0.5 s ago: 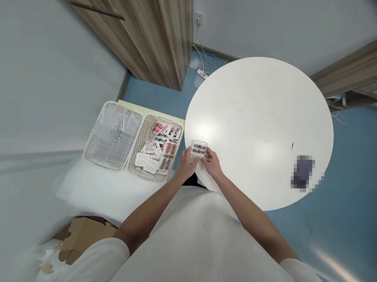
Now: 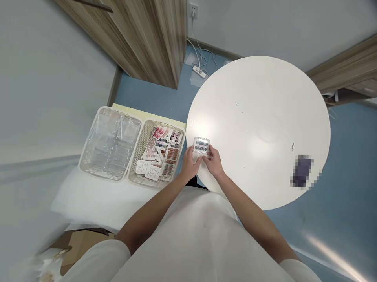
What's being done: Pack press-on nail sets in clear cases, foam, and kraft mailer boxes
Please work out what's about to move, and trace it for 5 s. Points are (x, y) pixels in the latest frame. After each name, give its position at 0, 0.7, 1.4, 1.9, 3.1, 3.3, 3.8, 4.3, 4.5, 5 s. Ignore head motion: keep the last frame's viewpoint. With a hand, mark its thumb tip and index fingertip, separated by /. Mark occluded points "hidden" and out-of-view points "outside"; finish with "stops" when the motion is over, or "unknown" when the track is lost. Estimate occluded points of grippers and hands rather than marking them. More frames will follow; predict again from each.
white foam sheet: hidden hidden hidden hidden (111, 203) (111, 205) (117, 217) (159, 218) (203, 214) (254, 175)
left hand: (200, 157)/(194, 146) (202, 178)/(194, 163) (182, 229)/(176, 216) (151, 249)/(145, 235) (126, 203)/(133, 201) (125, 206)/(132, 204) (127, 230)/(124, 221) (166, 217)/(154, 206) (197, 214)/(185, 193) (231, 185)/(223, 168)
right hand: (204, 157)/(208, 145) (209, 180)/(217, 159) (203, 215)/(198, 202) (168, 240)/(166, 227) (139, 210)/(128, 205) (132, 206)/(128, 198) (139, 205)/(123, 199) (188, 229)/(174, 226) (230, 227)/(222, 220) (262, 182)/(263, 173)

